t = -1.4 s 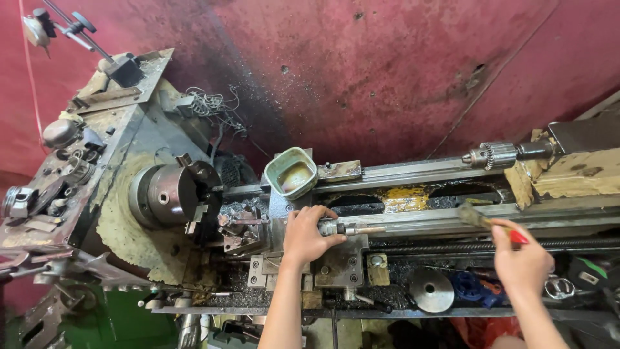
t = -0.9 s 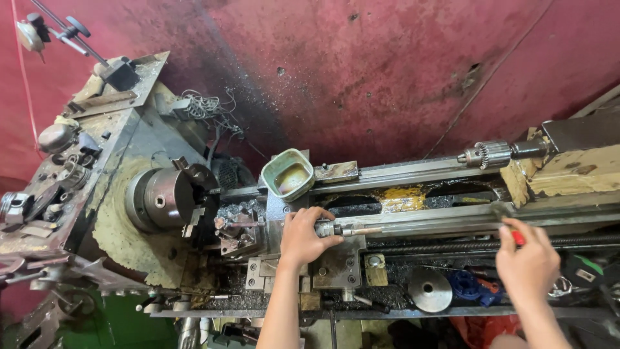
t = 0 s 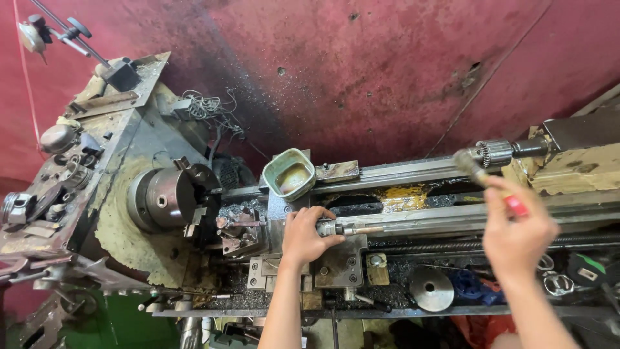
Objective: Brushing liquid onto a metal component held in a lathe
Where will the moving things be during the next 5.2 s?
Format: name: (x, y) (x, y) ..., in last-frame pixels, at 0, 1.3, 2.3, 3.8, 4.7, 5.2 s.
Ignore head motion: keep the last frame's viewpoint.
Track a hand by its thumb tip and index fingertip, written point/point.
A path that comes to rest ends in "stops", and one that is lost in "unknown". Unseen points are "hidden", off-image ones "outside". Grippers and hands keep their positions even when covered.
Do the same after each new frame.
brush with red-tipped wooden handle: (489, 182) (496, 205) (504, 202) (540, 174) (556, 158) (546, 185)
right hand: (489, 191)/(487, 182) (501, 202)/(499, 201) (512, 199)/(508, 198) (550, 176)/(546, 173) (568, 158)/(566, 155) (561, 181)/(556, 181)

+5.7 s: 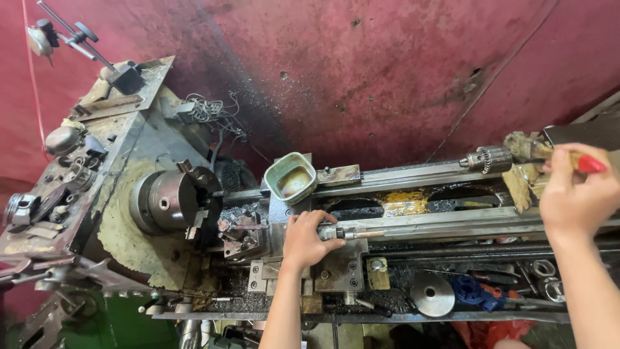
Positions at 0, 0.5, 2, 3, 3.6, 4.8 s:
brush with red-tipped wooden handle: (552, 155) (544, 199) (531, 221) (502, 228) (485, 227) (536, 225)
left hand: (345, 242)/(334, 225) (346, 242)/(335, 224) (347, 241)/(336, 224) (348, 241)/(336, 224) (347, 241)/(336, 224) (336, 209)/(324, 194)
right hand: (566, 150)/(565, 148) (554, 193)/(551, 192) (535, 218)/(536, 216) (503, 232)/(500, 228) (485, 233)/(487, 226) (536, 230)/(533, 223)

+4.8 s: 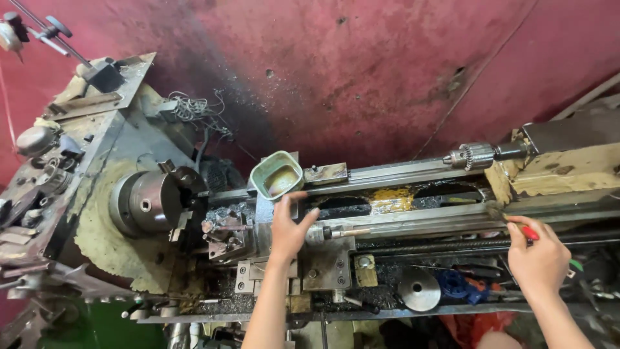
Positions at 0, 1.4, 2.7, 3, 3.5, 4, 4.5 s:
brush with red-tipped wooden handle: (512, 222) (509, 222) (520, 149) (557, 151) (549, 162) (501, 189) (519, 191)
left hand: (319, 211)/(308, 196) (478, 155)/(461, 148) (346, 232)/(343, 230) (346, 238)/(345, 235) (350, 239)/(343, 234) stops
right hand: (513, 227)/(509, 220) (512, 230)/(509, 223) (533, 143)/(534, 144) (573, 140)/(574, 139) (560, 154)/(558, 155) (504, 190)/(504, 188) (530, 193)/(533, 191)

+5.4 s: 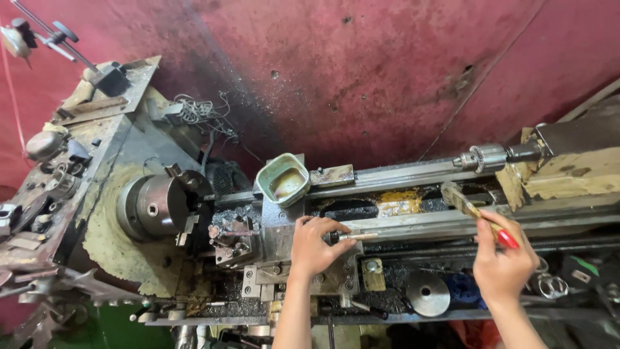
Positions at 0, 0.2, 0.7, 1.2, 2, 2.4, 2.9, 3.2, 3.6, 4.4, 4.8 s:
brush with red-tipped wooden handle: (479, 214) (504, 209) (535, 201) (554, 195) (564, 196) (560, 168) (537, 206) (556, 177) (558, 171) (548, 164) (544, 191)
right hand: (485, 220)/(486, 215) (510, 211)/(511, 207) (554, 202)/(556, 200) (571, 198)/(572, 195) (575, 197)/(575, 192) (570, 172)/(572, 166) (547, 199)/(547, 204) (569, 171)/(567, 168) (565, 169)/(564, 168) (555, 166)/(555, 163) (549, 185)/(547, 185)

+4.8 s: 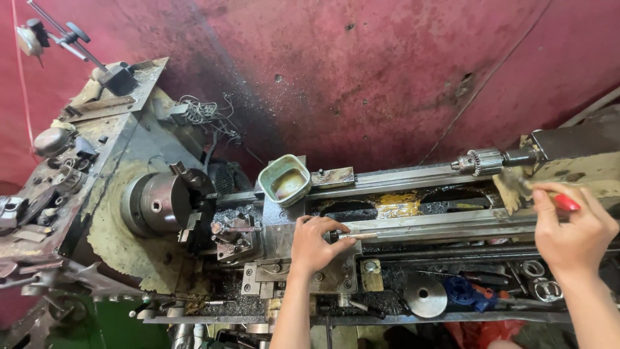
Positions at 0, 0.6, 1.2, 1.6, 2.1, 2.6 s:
brush with red-tipped wooden handle: (538, 191) (516, 175) (486, 204) (507, 170) (488, 220) (431, 241)
right hand: (542, 185)/(540, 186) (521, 178)/(524, 174) (491, 199)/(491, 201) (508, 172)/(509, 171) (489, 216)/(488, 216) (423, 245)/(427, 237)

